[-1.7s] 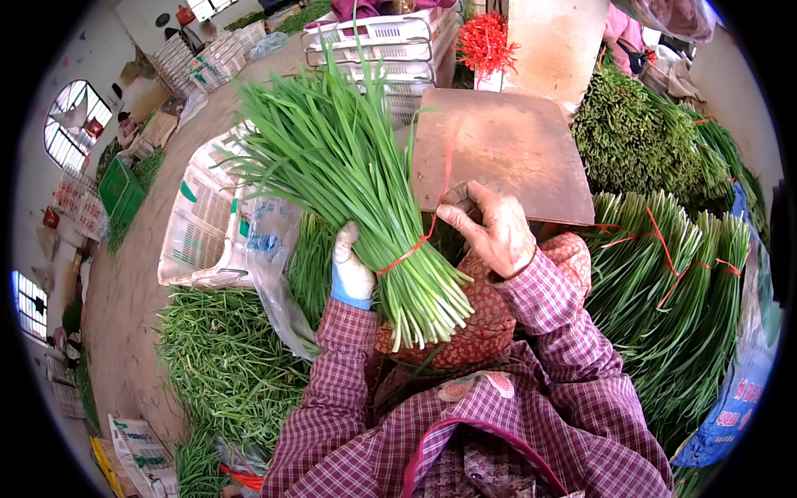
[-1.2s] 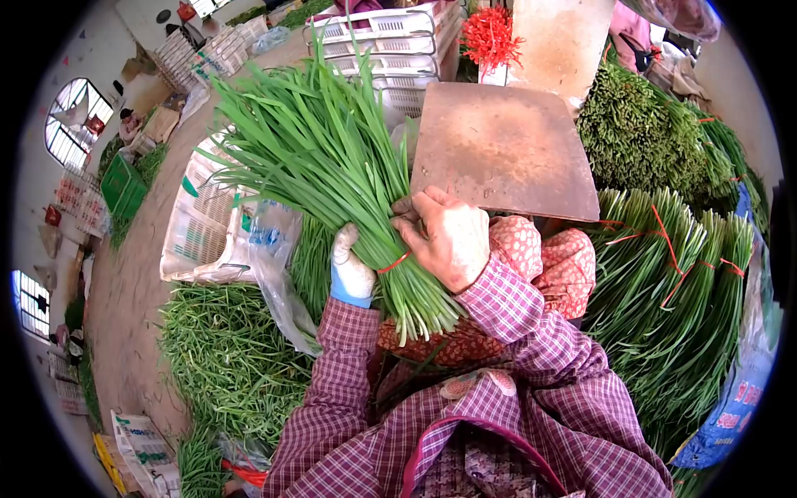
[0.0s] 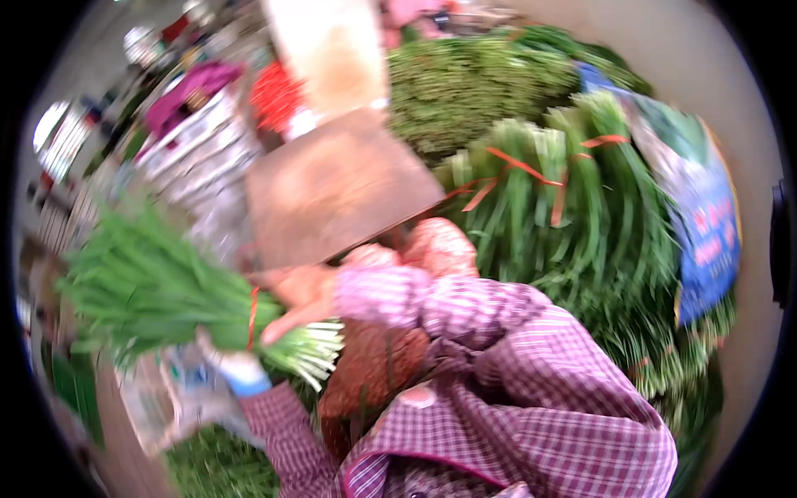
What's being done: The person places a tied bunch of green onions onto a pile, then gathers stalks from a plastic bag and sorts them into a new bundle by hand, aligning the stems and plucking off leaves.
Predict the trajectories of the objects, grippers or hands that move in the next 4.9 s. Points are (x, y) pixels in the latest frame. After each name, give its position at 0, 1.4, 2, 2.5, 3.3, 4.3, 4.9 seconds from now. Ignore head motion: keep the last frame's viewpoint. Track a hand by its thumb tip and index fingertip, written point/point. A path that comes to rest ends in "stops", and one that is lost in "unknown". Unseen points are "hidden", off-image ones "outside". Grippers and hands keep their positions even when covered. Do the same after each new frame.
tied bunch of green onions: (199, 305) (631, 192) (560, 157) stops
red string: hidden hidden hidden hidden (450, 229) (378, 181) (330, 209)
left hand: (194, 328)/(204, 304) (384, 230)/(362, 175) (337, 297)/(321, 280) (330, 308)/(312, 297) (317, 320)/(298, 308) (265, 421)/(260, 416) (241, 361)/(235, 361)
right hand: (271, 347)/(249, 279) (584, 168)/(575, 161) (419, 254)/(416, 252) (404, 256)/(404, 256) (452, 230)/(453, 234) (360, 160)/(363, 163) (220, 340)/(229, 334)

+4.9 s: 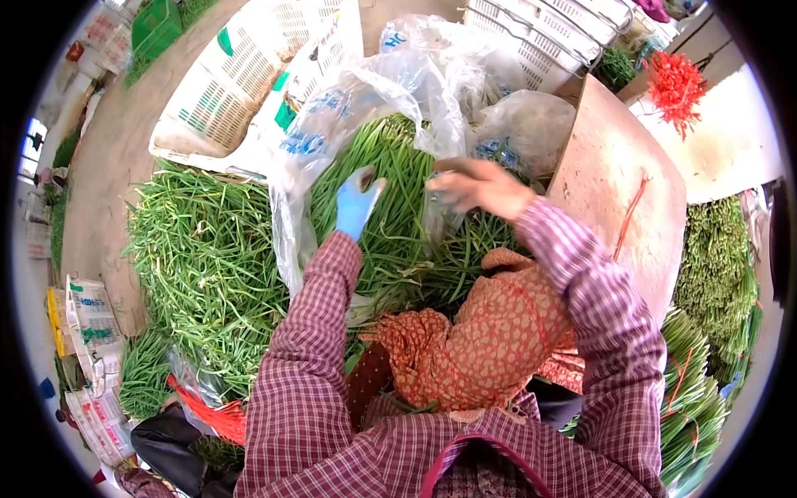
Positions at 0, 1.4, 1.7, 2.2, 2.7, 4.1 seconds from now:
loose bunch of green onions: hidden (404, 174) (405, 172) (362, 189) (340, 210) (393, 288)
clear plastic bag of green onions: (367, 174) (402, 139) (411, 131) (459, 205) stops
left hand: (382, 181)/(371, 169) (432, 167)/(399, 145) (429, 171)/(396, 144) (363, 173)/(348, 161) (339, 197)/(324, 182) (202, 280)/(256, 124)
right hand: (437, 178)/(435, 169) (487, 84)/(484, 87) (486, 83)/(483, 87) (435, 117)/(435, 123) (331, 221)/(339, 157) (408, 115)/(393, 76)

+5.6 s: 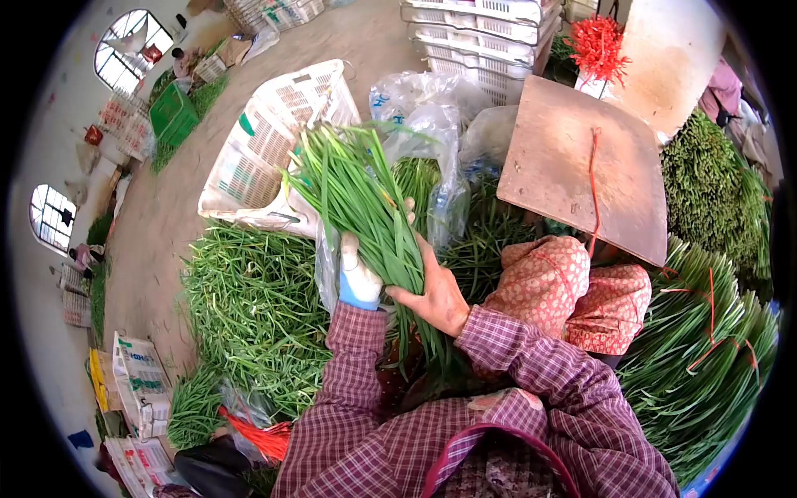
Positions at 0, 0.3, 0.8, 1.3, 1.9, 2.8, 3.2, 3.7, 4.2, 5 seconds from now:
loose bunch of green onions: (374, 224) (363, 209) (360, 240) (365, 243) (376, 248) (384, 252) (364, 253) (369, 248) (366, 258) (385, 263)
left hand: (345, 231)/(381, 195) (412, 257)/(406, 219) (378, 300)/(376, 268) (377, 316)/(373, 276) (385, 314)/(379, 275) (386, 309)/(381, 272) (380, 308)/(371, 272) (386, 305)/(378, 267) (378, 314)/(373, 277) (389, 324)/(385, 276)
right hand: (391, 293)/(419, 228) (391, 294)/(421, 223) (532, 189)/(529, 197) (513, 135)/(516, 130) (432, 192)/(439, 183) (428, 212)/(441, 197) (491, 166)/(507, 162) (434, 211)/(440, 207) (513, 178)/(519, 165) (485, 164)/(483, 156)

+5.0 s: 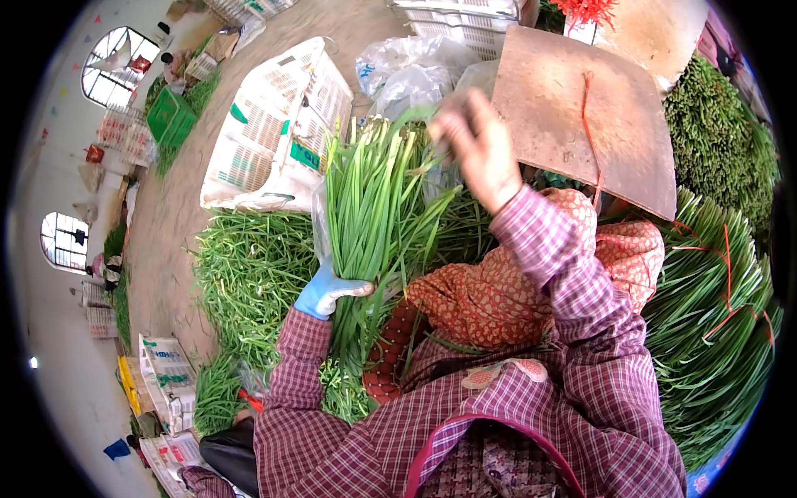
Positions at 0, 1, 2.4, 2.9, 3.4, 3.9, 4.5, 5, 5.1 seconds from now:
loose bunch of green onions: (364, 230) (377, 233) (346, 213) (347, 225) (351, 214) (340, 204) (338, 201) (344, 197) (345, 198)
left hand: (370, 291)/(368, 243) (368, 292)/(364, 257) (302, 254)/(310, 204) (307, 246)/(330, 197) (294, 252)/(309, 201) (287, 251)/(297, 198) (302, 244)/(303, 191) stops
right hand: (442, 115)/(440, 107) (466, 110)/(482, 109) (449, 135)/(451, 117) (388, 195)/(388, 183) (484, 130)/(477, 128) (399, 181)/(412, 173) (386, 196)/(391, 162) (395, 188)/(403, 157) (389, 191)/(391, 161)

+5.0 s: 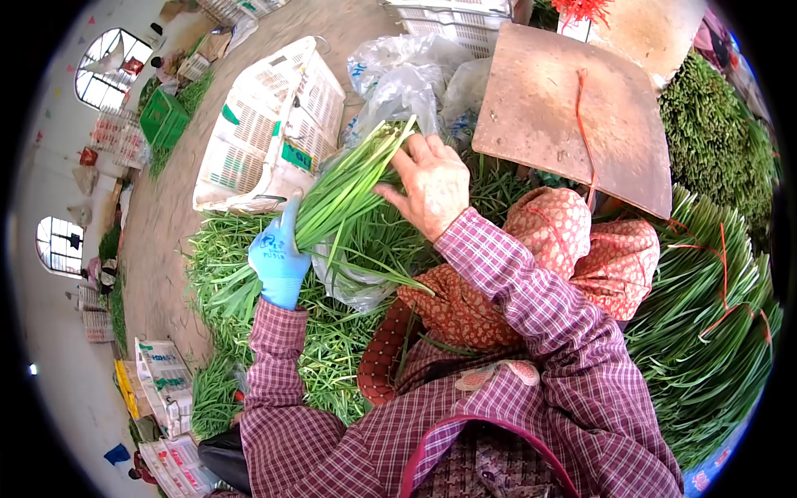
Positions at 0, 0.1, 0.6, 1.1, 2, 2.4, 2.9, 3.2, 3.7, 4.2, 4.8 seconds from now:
loose bunch of green onions: (334, 199) (335, 200) (324, 205) (324, 204) (322, 213) (286, 234) (306, 232) (317, 234) (309, 246) (324, 238) (303, 253)
left hand: (300, 243)/(296, 191) (298, 247)/(298, 193) (294, 240)/(283, 197) (300, 237)/(284, 196) (308, 257)/(295, 222) (305, 277)/(299, 253) (318, 280)/(315, 250) (325, 285)/(328, 262) (321, 296)/(334, 280) (326, 298)/(338, 262) (318, 312)/(329, 279)
right hand: (385, 190)/(393, 159) (379, 193)/(381, 163) (453, 133)/(447, 126) (386, 171)/(401, 155) (459, 125)/(465, 118) (463, 153)/(478, 146) (400, 167)/(406, 181) (416, 146)/(402, 154) (545, 55)/(546, 48) (366, 209)/(379, 189) (471, 103)/(474, 87)

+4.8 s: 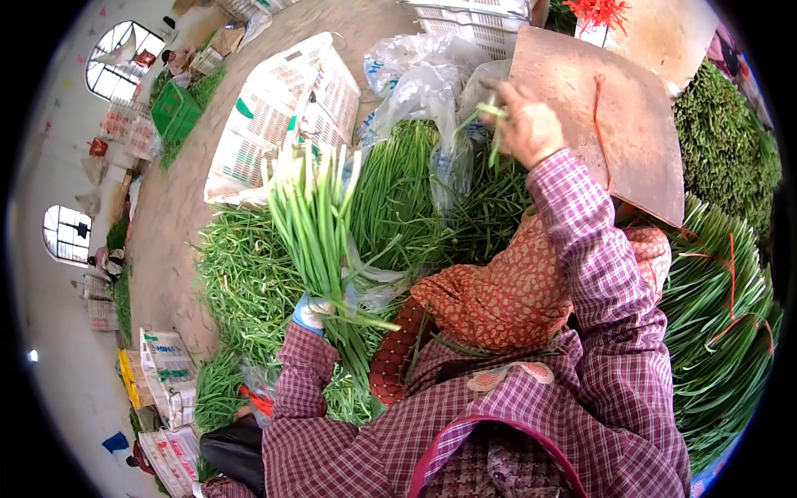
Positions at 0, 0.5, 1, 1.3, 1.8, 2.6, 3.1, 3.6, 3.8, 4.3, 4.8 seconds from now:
loose bunch of green onions: (318, 249) (312, 236) (379, 229) (372, 232) (393, 215) (519, 214) (504, 228) (466, 239) (459, 243) (449, 237) (346, 252)
left hand: (330, 309)/(342, 276) (333, 293)/(350, 245) (397, 280)/(416, 258) (390, 281)/(400, 278) (411, 262)/(424, 250) (549, 317)/(547, 279) (346, 272)/(338, 257) (394, 163)/(400, 135) (395, 176)/(409, 155) (314, 163)/(326, 142) (147, 191)/(153, 181)
right hand: (493, 104)/(495, 88) (419, 170)/(403, 178) (436, 149)/(412, 161) (468, 112)/(466, 123) (432, 171)/(421, 167) (563, 135)/(462, 142) (523, 141)/(447, 152) (403, 184)/(408, 123) (411, 168)/(407, 132) (476, 87)/(477, 88) (414, 54)/(438, 41)

